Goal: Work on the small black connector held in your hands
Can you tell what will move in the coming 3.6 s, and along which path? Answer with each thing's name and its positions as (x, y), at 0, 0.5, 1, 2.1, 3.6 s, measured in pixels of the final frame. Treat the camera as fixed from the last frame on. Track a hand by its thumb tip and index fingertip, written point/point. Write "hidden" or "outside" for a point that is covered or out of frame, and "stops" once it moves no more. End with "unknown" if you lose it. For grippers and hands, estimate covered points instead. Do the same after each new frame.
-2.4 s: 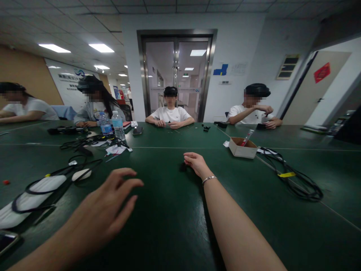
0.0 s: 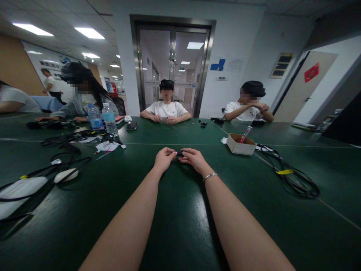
small black USB connector: (180, 154) (179, 155) (179, 155) (177, 153) (173, 150)
left hand: (177, 153)/(174, 152) (176, 153)/(175, 153) (176, 156)/(176, 153) (174, 150)/(174, 151) (168, 149)/(171, 148)
right hand: (182, 154)/(181, 150) (181, 155)/(181, 151) (180, 152)/(180, 153) (179, 150)/(180, 149) (175, 150)/(173, 151)

